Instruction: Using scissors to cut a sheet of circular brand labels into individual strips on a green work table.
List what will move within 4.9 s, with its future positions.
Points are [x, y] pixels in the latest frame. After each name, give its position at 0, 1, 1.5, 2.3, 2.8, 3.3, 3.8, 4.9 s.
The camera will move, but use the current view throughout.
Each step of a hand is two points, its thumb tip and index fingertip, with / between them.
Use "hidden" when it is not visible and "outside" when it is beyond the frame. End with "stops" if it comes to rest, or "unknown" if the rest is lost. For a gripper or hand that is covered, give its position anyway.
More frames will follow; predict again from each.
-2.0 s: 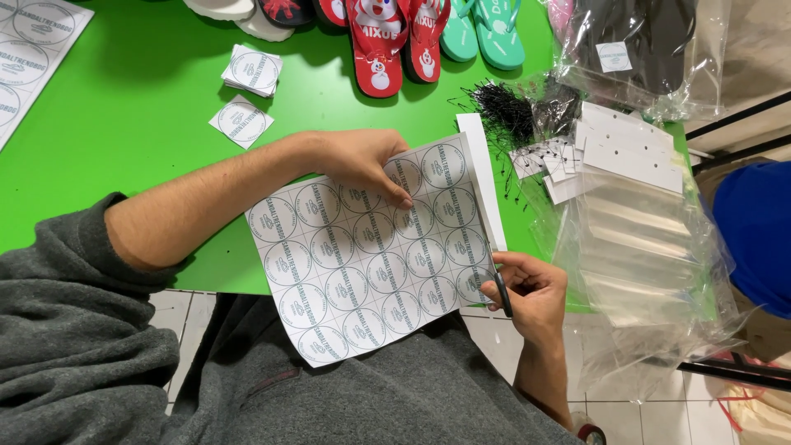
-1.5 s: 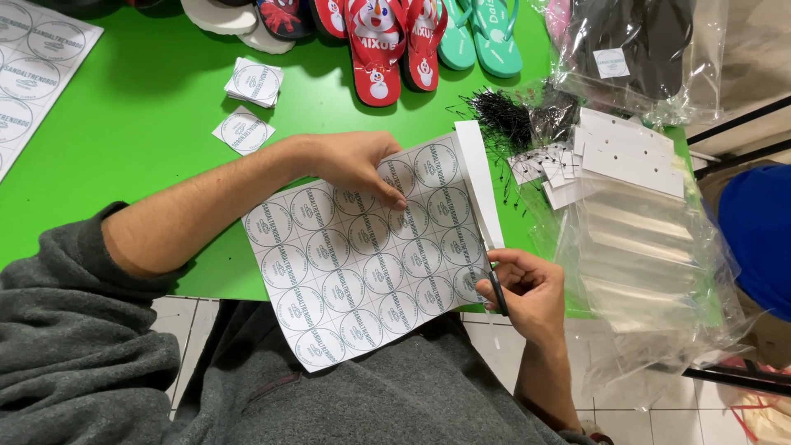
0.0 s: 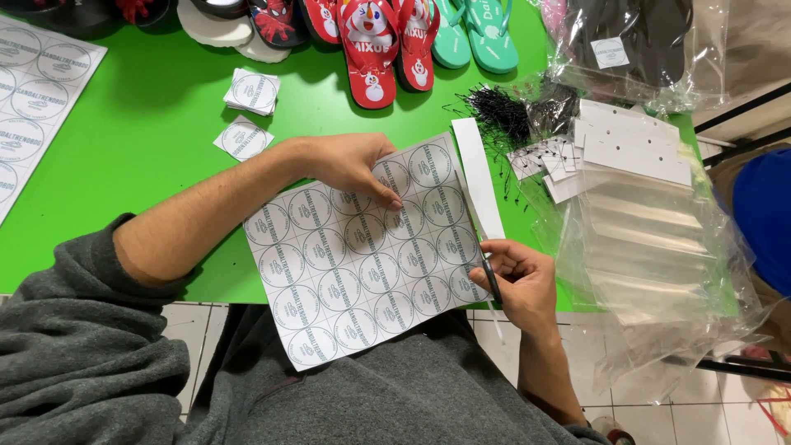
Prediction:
left hand: [404, 209]/[396, 205] [407, 211]/[399, 205] [408, 212]/[400, 207] [408, 217]/[401, 212] [409, 219]/[400, 214] [409, 221]/[401, 214] stops

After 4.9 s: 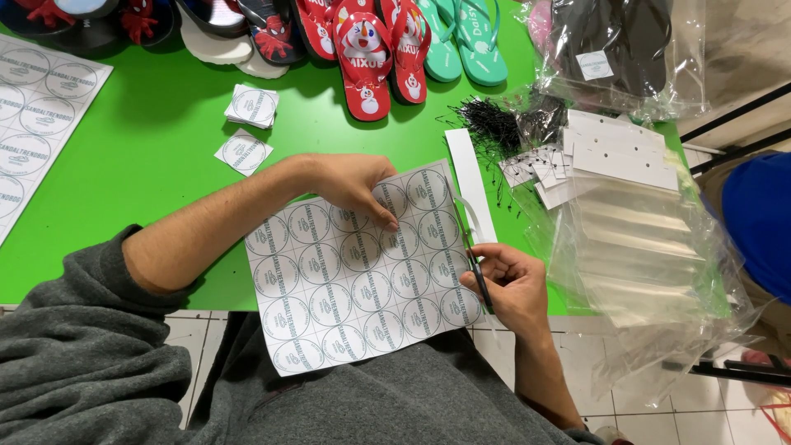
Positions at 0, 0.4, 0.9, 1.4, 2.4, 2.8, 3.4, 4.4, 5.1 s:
sheet of circular brand labels: [363, 268] [363, 271] [361, 275] [362, 275] [364, 276] [362, 278] [357, 282] [371, 276] [445, 190]
black-handled scissors: [476, 266] [476, 265] [476, 266] [476, 266] [475, 265] [475, 265] [480, 264] [494, 248] [566, 239]
left hand: [401, 233]/[396, 226] [399, 235]/[396, 228] [399, 238]/[396, 230] [398, 239]/[397, 231] [399, 243]/[397, 234] [399, 245]/[397, 235] [398, 244]/[399, 235] [406, 232]/[399, 223] [351, 101]/[409, 126]
right hand: [461, 278]/[470, 252] [461, 277]/[470, 251] [460, 278]/[468, 253] [461, 277]/[468, 251] [461, 275]/[469, 251] [460, 274]/[467, 250] [463, 272]/[469, 250] [464, 270]/[481, 243] [531, 239]/[555, 233]

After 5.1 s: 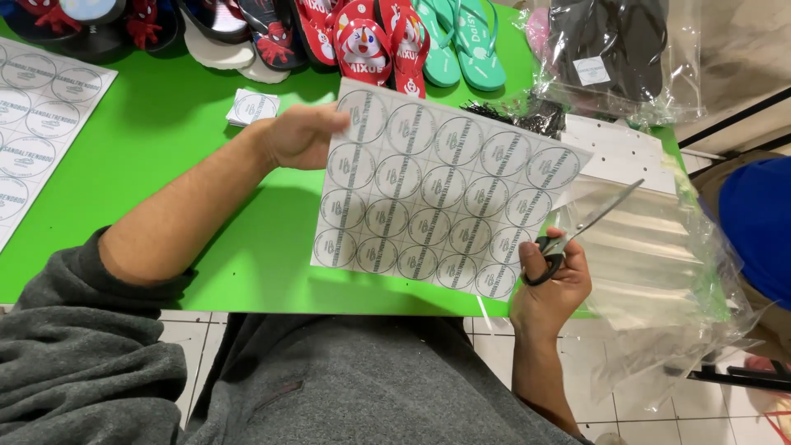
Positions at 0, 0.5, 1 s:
sheet of circular brand labels: [442, 192] [406, 198] [398, 198]
black-handled scissors: [564, 240] [517, 241] [505, 244]
left hand: [349, 103]/[407, 128] [378, 137]/[386, 127] [367, 127]/[370, 120]
right hand: [529, 241]/[552, 234] [485, 253]/[511, 232] [475, 262]/[497, 238]

